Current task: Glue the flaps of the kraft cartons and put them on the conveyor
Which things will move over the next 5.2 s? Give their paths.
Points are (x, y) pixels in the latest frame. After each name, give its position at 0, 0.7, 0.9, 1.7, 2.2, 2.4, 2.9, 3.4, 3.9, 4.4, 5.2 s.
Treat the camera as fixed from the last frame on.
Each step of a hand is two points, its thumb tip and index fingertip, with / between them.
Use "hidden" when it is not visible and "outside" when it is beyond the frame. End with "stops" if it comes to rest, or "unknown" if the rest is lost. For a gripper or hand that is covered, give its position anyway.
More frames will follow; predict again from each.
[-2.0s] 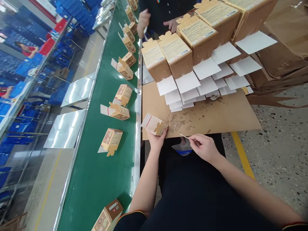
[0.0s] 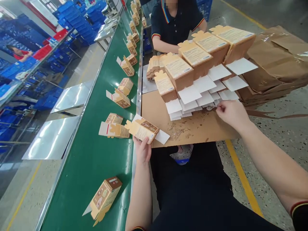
thin glue stick: (215, 107) (173, 137) (179, 137) (189, 138) (194, 135) (199, 134) (206, 134) (175, 136) (171, 138) (186, 139) (193, 136)
kraft carton: (143, 130) (152, 127) (157, 130) (140, 135) (110, 137) stops
kraft carton: (165, 85) (165, 85) (165, 85) (165, 85) (165, 85) (165, 85) (155, 88) (150, 124) (154, 126) (158, 129) (116, 141)
left hand: (148, 136)/(138, 127) (162, 135)/(150, 127) (166, 138)/(151, 129) (151, 135)/(139, 133) (126, 139)/(99, 144) (129, 120)/(118, 116) (154, 89)/(154, 88) (157, 129)/(148, 122) (160, 131)/(150, 124) (167, 134)/(153, 128) (123, 144)/(98, 150)
right hand: (217, 109)/(218, 112) (178, 140)/(177, 145) (184, 140)/(183, 144) (196, 141)/(195, 145) (201, 138)/(199, 141) (205, 137)/(204, 140) (212, 137)/(209, 140) (180, 138)/(179, 142) (175, 139)/(175, 145) (191, 141)/(189, 146) (199, 139)/(197, 143)

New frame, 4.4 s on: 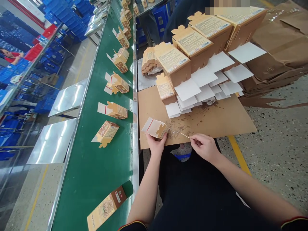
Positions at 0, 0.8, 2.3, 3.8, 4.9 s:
thin glue stick: (186, 136) (193, 134) (173, 140) (188, 137) (199, 131)
kraft carton: (156, 128) (114, 86) stops
kraft carton: (166, 89) (166, 89) (153, 123) (109, 162) (108, 135)
left hand: (166, 133)/(151, 127) (122, 145)/(97, 153) (159, 128)/(150, 124) (123, 159)/(99, 169) (170, 108)/(170, 99)
right hand: (192, 139)/(190, 143) (199, 137)/(197, 140) (178, 141)/(178, 148) (195, 140)/(193, 143) (206, 135)/(204, 139)

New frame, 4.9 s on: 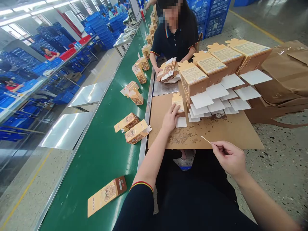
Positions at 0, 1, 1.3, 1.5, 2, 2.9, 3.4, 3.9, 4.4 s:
thin glue stick: (206, 140) (222, 114) (223, 114) (223, 116) (176, 145) (197, 144) (204, 143) (210, 141) (222, 115)
kraft carton: (178, 103) (147, 129) (162, 126) (165, 126) (167, 126) (144, 130) (151, 85) stops
left hand: (179, 115)/(180, 108) (146, 128)/(142, 124) (159, 130)/(151, 122) (164, 131)/(155, 122) (167, 131)/(158, 124) (155, 129)/(143, 127) (135, 123)/(112, 125) (196, 89)/(189, 71) unknown
right hand: (212, 144)/(210, 148) (226, 119)/(226, 120) (226, 116)/(225, 119) (224, 122)/(222, 124) (181, 147)/(181, 153) (202, 147)/(201, 152) (210, 146)/(208, 150) (217, 145)/(214, 148) (226, 121)/(228, 124)

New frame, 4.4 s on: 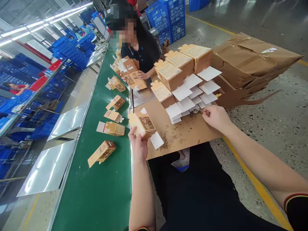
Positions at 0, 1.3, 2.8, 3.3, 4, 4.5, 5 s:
thin glue stick: (199, 110) (176, 141) (202, 111) (198, 116) (181, 140) (190, 142) (194, 140)
kraft carton: hidden (152, 139) (111, 115) stops
kraft carton: (163, 93) (163, 93) hidden (146, 125) (155, 137) (161, 137) (115, 176)
right hand: (204, 114)/(206, 117) (182, 143)/(181, 148) (205, 114)/(207, 118) (200, 121)/(199, 124) (187, 142)/(185, 146) (195, 144)/(194, 148) (198, 142)/(197, 144)

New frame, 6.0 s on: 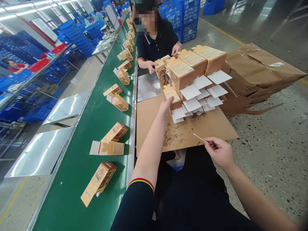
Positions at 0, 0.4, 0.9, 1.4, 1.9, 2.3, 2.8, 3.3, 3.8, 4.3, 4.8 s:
thin glue stick: (199, 137) (190, 141) (171, 141) (184, 139) (192, 138) (186, 136) (196, 137) (209, 135) (203, 114) (179, 136) (181, 136)
kraft carton: (172, 96) (153, 121) (154, 125) (161, 130) (114, 159) (109, 164) (108, 155) (115, 142) stops
kraft carton: hidden (173, 103) (173, 103) (173, 103) (173, 103) (173, 103) (173, 103) (173, 103) (166, 107) (156, 123) (160, 126)
left hand: (172, 94)/(169, 96) (156, 124)/(149, 121) (160, 130)/(152, 126) (169, 138)/(156, 130) (128, 155)/(108, 161) (121, 161)/(103, 168) (121, 152)/(103, 158) (132, 131)/(126, 130) (166, 109)/(165, 109) (160, 128)/(152, 125) (167, 133)/(154, 127)
right hand: (203, 141)/(202, 144) (196, 143)/(194, 145) (175, 143)/(174, 147) (188, 142)/(187, 145) (196, 141)/(195, 143) (190, 139)/(189, 141) (200, 140)/(199, 143) (214, 139)/(212, 142) (205, 116)/(209, 120) (186, 139)/(184, 141) (186, 139)/(183, 142)

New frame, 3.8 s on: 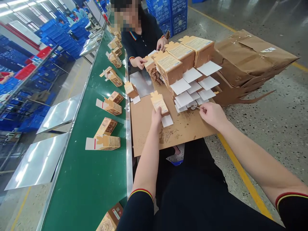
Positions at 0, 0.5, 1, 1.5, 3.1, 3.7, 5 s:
thin glue stick: (197, 108) (175, 132) (177, 132) (185, 135) (201, 109) (193, 113) (181, 138)
kraft carton: (159, 104) (150, 121) (154, 124) (156, 127) (106, 130) stops
kraft carton: (168, 67) (168, 67) (168, 67) (168, 67) (148, 109) (146, 126) (152, 135)
left hand: (161, 106)/(159, 106) (156, 126)/(148, 124) (163, 130)/(150, 126) (166, 134)/(154, 127) (145, 116)/(142, 111) (151, 133)/(144, 127) (162, 141)/(149, 135)
right hand: (200, 110)/(203, 113) (182, 134)/(181, 137) (182, 134)/(180, 137) (189, 137)/(188, 141) (205, 113)/(204, 115) (196, 118)/(194, 120) (186, 140)/(184, 144)

